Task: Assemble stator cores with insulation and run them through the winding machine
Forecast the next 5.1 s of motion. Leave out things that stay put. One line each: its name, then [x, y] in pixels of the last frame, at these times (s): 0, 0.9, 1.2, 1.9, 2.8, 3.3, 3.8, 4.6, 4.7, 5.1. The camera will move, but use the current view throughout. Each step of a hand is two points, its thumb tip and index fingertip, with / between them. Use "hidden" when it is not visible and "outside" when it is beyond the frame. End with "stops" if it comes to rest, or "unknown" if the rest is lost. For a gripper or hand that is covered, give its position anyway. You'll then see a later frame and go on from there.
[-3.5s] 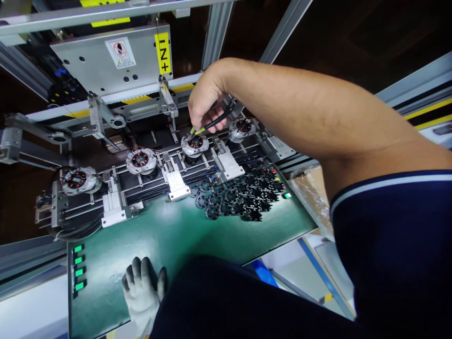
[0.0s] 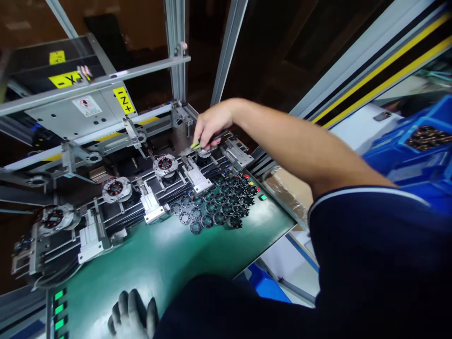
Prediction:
cutting pliers with green and black handles: [198, 145] [176, 256] [177, 256] [180, 253] stops
copper-wound stator: [54, 218] [50, 225] [40, 231] [139, 289] [127, 291] stops
copper-wound stator: [115, 188] [115, 188] [115, 188] hidden [140, 279] stops
copper-wound stator: [165, 164] [165, 164] [165, 164] [165, 164] [165, 164] [164, 164] [162, 226] [131, 306] [128, 308] [128, 299]
copper-wound stator: [204, 144] [204, 144] [204, 144] [204, 144] [204, 144] [204, 144] [204, 144] [206, 143] [199, 155] [152, 279]
right hand: [200, 149]/[199, 150] [184, 265]/[172, 256] [182, 268]/[173, 256] unknown

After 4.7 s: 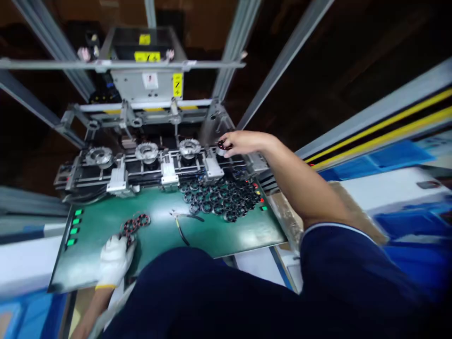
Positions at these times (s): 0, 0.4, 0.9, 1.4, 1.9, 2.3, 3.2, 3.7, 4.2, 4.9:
copper-wound stator: [126, 241] [129, 234] [147, 230] [127, 246] stops
copper-wound stator: [225, 145] [150, 229] [149, 233] [148, 237] [147, 241] stops
unwound stator core with black insulation: hidden hidden [199, 203] [170, 218] [136, 212] [96, 150] [103, 156] [99, 152] stops
unwound stator core with black insulation: hidden hidden hidden hidden hidden hidden hidden hidden [190, 196] [144, 144]
left hand: [133, 239]/[129, 242] [132, 232]/[126, 227] [151, 224]/[145, 214] [167, 231]/[160, 207] [129, 241]/[115, 228] [116, 249]/[108, 244] stops
right hand: [218, 155]/[219, 153] [153, 236]/[153, 237] [198, 212]/[196, 208] [170, 221]/[172, 223] [135, 213]/[141, 216] [100, 153]/[99, 155] [112, 158]/[104, 157] [134, 226]/[128, 228] [192, 203]/[188, 199] [146, 148]/[144, 148]

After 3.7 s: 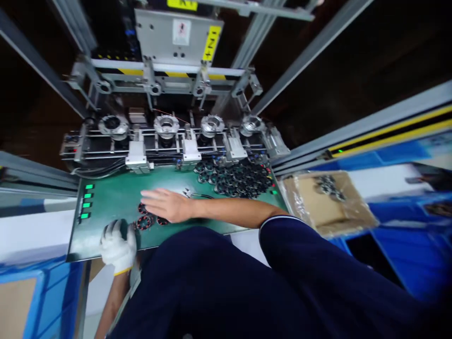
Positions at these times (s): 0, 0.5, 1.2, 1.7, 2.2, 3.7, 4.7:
unwound stator core with black insulation: hidden [207, 178] [165, 117] [164, 121] stops
unwound stator core with black insulation: hidden hidden hidden hidden hidden [210, 179] [215, 120]
right hand: [155, 205]/[147, 206] [207, 185]/[202, 181] [165, 122]/[162, 122] [166, 125]/[167, 126] [173, 126]/[167, 128] [214, 181]/[208, 181] [234, 115]/[223, 106]

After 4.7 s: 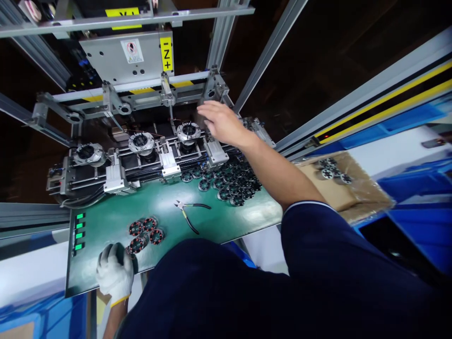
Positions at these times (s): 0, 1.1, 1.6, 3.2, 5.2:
unwound stator core with black insulation: hidden [225, 129] [235, 114] [226, 119] [226, 119]
right hand: [204, 122]/[192, 115] [223, 139]/[221, 136] [233, 122]/[231, 120] [267, 194]/[268, 186] unknown

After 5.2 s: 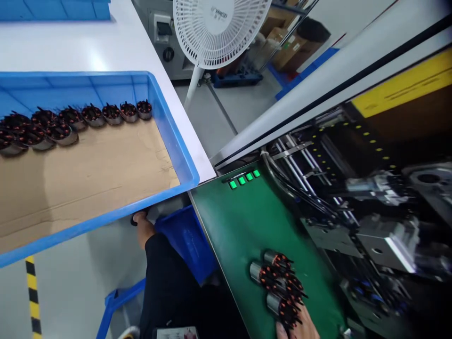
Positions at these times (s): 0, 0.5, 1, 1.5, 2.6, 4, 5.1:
copper-wound stator: [278, 262] [278, 262] [278, 262] [278, 262] [278, 262] [278, 281] hidden
copper-wound stator: [291, 285] [291, 285] [291, 285] [291, 285] [291, 285] [291, 285] [293, 297]
copper-wound stator: [263, 274] [263, 274] [263, 274] [265, 279] [284, 337] stops

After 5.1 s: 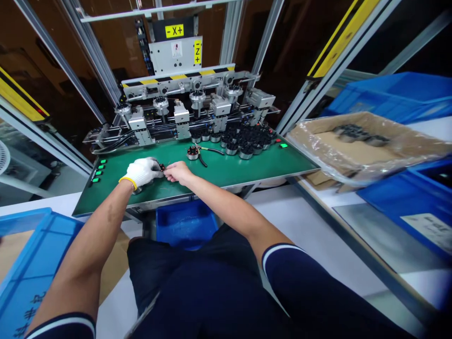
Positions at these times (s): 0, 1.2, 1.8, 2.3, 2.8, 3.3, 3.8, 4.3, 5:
cutting pliers with green and black handles: [202, 151] [202, 151] [202, 151] [214, 163] [191, 231] [188, 229] [196, 229] [185, 237] [185, 244]
copper-wound stator: [194, 152] [182, 164] [174, 161] [139, 202] [140, 212] [139, 213] [131, 236] outside hidden
left hand: [164, 173]/[159, 173] [186, 170]/[181, 166] [180, 169]/[173, 167] [153, 204]/[143, 204] [155, 216]/[145, 218] [154, 217]/[144, 218] [144, 240]/[136, 243] outside outside
right hand: [159, 171]/[163, 173] [193, 170]/[196, 170] [195, 162]/[204, 147] [210, 177]/[206, 169] [196, 260]/[179, 222] [196, 258]/[178, 222] [194, 247]/[183, 226] [190, 251]/[180, 236] [185, 263]/[176, 242]

